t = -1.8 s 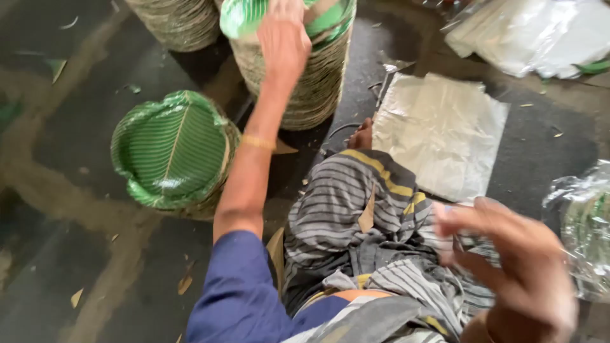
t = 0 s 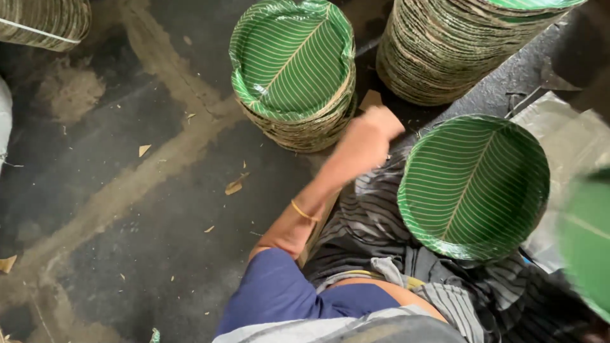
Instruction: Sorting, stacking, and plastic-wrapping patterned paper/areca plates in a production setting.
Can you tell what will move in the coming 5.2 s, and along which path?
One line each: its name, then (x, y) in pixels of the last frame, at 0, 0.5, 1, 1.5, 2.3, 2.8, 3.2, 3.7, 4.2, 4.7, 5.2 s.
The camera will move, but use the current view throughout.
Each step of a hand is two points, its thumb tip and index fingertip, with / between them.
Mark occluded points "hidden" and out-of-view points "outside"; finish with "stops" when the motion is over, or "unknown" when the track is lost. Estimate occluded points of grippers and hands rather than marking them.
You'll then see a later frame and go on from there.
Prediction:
stack of green leaf-patterned plates: (474, 188) (479, 184) (491, 190) (485, 187) (481, 189) (458, 178) (361, 178) (329, 173) (381, 173) outside outside
crumpled green leaf-patterned plate: (292, 59) (301, 52) (302, 55) (303, 57) (310, 57) (302, 45) (302, 55) (309, 49) (396, 43) outside outside
left hand: (388, 139)/(402, 131) (334, 92)/(330, 93) (317, 104)/(316, 105) (324, 110)/(326, 106) (331, 95)/(337, 97) (306, 75)/(312, 75) (306, 86)/(310, 85) (312, 88)/(320, 86) (343, 132)/(364, 126) (489, 320)/(495, 322) outside
right hand: (573, 291)/(603, 278) (493, 249)/(505, 220) (518, 249)/(535, 229) (514, 245)/(530, 226) (512, 248)/(525, 232) (489, 229)/(499, 207) (409, 174)/(392, 120) (362, 144)/(345, 96) (411, 147)/(411, 107) outside outside

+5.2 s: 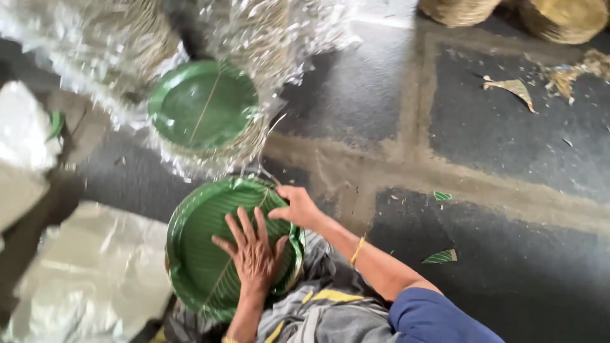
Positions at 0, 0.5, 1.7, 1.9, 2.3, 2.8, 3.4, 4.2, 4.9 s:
stack of green leaf-patterned plates: (234, 252) (232, 260) (227, 251) (216, 251) (225, 244) (226, 246) (219, 247) (214, 250) (221, 248)
crumpled green leaf-patterned plate: (235, 248) (233, 258) (228, 249) (217, 249) (226, 243) (227, 244) (221, 246) (215, 248) (222, 247)
left hand: (285, 237)/(255, 210) (282, 244)/(253, 217) (286, 255)/(258, 220) (273, 267)/(253, 225) (283, 255)/(262, 223) (283, 252)/(247, 219) (279, 251)/(241, 223) (270, 245)/(224, 227) (190, 263)/(140, 272)
right hand: (270, 215)/(273, 201) (284, 236)/(291, 225) (275, 212)/(281, 206) (259, 205)/(269, 207) (270, 191)/(278, 193) (273, 202)/(278, 198) (263, 203)/(273, 205) (264, 210)/(276, 212) (278, 220)/(284, 221)

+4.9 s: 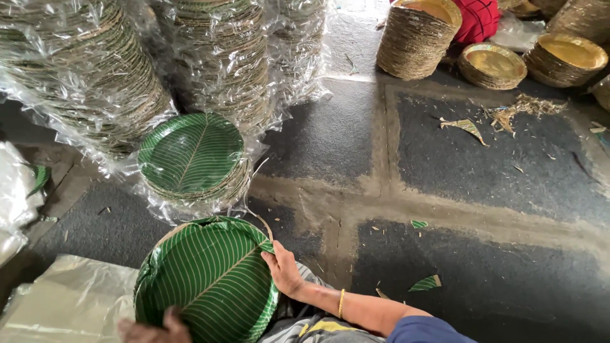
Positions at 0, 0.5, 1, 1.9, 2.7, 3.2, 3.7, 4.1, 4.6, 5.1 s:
stack of green leaf-patterned plates: (206, 286) (215, 295) (219, 298) (200, 304) (182, 314) (197, 316) (169, 314) (173, 312) (168, 317) (166, 322)
crumpled green leaf-patterned plate: (207, 284) (216, 293) (221, 296) (206, 304) (187, 312) (199, 314) (170, 312) (175, 310) (171, 315) (169, 319)
left hand: (174, 308)/(120, 322) (151, 316)/(148, 314) (157, 301)/(151, 309) (129, 320)/(118, 310) unknown
right hand: (263, 252)/(269, 252) (250, 240)/(247, 227) (270, 253)/(245, 253) (236, 286)/(221, 283) (240, 312)/(227, 301) (233, 316)/(216, 313) (221, 292)/(206, 281) (220, 288)/(201, 263) (225, 296)/(201, 265) (228, 298)/(212, 295)

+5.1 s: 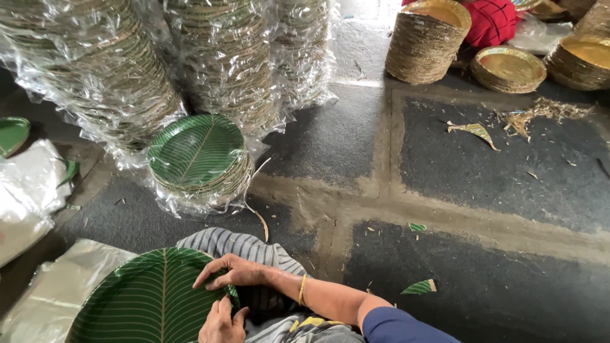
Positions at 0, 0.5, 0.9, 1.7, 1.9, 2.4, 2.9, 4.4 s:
stack of green leaf-patterned plates: (152, 310) (159, 305) (157, 311) (139, 296) (140, 322) (155, 341) (172, 329) (190, 316)
crumpled green leaf-patterned plate: (155, 308) (161, 304) (158, 310) (140, 294) (141, 322) (155, 341) (172, 329) hidden
left hand: (245, 310)/(227, 296) (246, 307)/(227, 291) (241, 308)/(221, 293) outside outside outside outside outside
right hand: (211, 290)/(196, 286) (218, 290)/(193, 284) (208, 301)/(183, 289) (195, 275)/(178, 261) (195, 291)/(180, 282) (202, 305)/(183, 298) (213, 302)/(192, 293) (221, 256)/(213, 269)

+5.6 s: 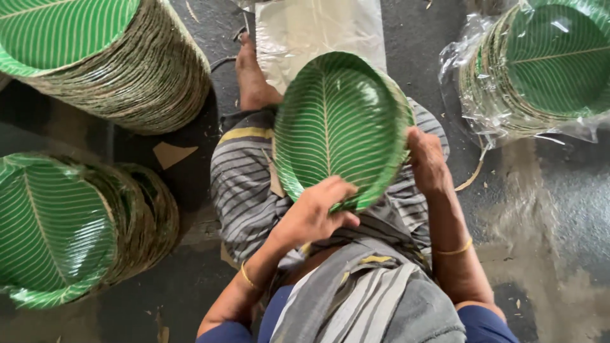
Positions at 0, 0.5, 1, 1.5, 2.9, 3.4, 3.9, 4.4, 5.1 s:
stack of green leaf-patterned plates: (348, 138) (336, 132) (330, 132) (326, 135) (331, 138) (335, 135) (340, 136) (338, 140) (332, 147)
small bunch of green leaf-patterned plates: (341, 131) (305, 138) (301, 143) (298, 146) (287, 148) (303, 145) (302, 146) (301, 151) (276, 150)
left hand: (357, 219)/(354, 194) (321, 177)/(323, 159) (312, 182)/(311, 157) (298, 178)/(305, 159) (281, 182)/(274, 159) (320, 188)/(315, 163) (303, 187)/(299, 165) (300, 188)/(298, 168) (296, 166)/(279, 159)
right hand: (416, 139)/(394, 143) (336, 149)/(330, 124) (325, 160)/(324, 131) (312, 197)/(321, 135) (327, 175)/(330, 140) (326, 186)/(333, 141) (339, 183)/(338, 141) (332, 185)/(335, 142) (357, 188)/(356, 132)

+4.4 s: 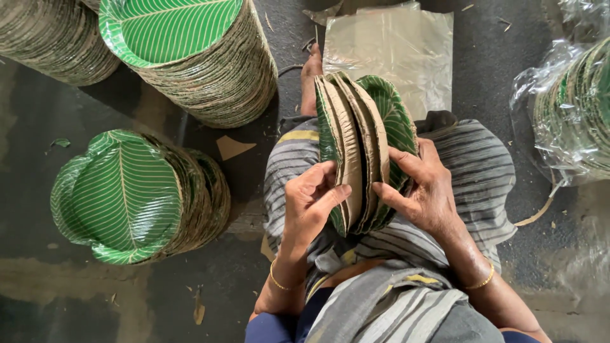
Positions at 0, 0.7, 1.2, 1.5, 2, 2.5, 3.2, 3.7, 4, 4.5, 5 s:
stack of green leaf-patterned plates: (389, 145) (380, 151) (491, 173) (500, 165) (495, 168) (495, 166) (482, 160) (470, 170) (478, 183) (476, 180) (473, 177)
small bunch of green leaf-patterned plates: (349, 152) (329, 149) (530, 126) (510, 165) (503, 168) (503, 165) (484, 158) (471, 170) (479, 183) (476, 180) (473, 177)
left hand: (346, 186)/(347, 167) (345, 165)/(330, 157) (428, 186)/(448, 174) (426, 184)/(443, 179) (421, 159)/(430, 133) (420, 144)/(416, 130) (395, 134)/(392, 133) (436, 129)/(428, 116) (425, 147)/(414, 137) (410, 90)/(408, 88) (401, 90)/(407, 82)
right hand: (378, 188)/(385, 146) (401, 194)/(407, 139) (558, 193)/(576, 167) (581, 206)/(570, 195) (536, 216)/(540, 209) (531, 225)/(528, 224) (485, 172)/(530, 132) (418, 197)/(455, 148) (417, 181)/(455, 141) (405, 183)/(435, 141) (404, 179)/(433, 139)

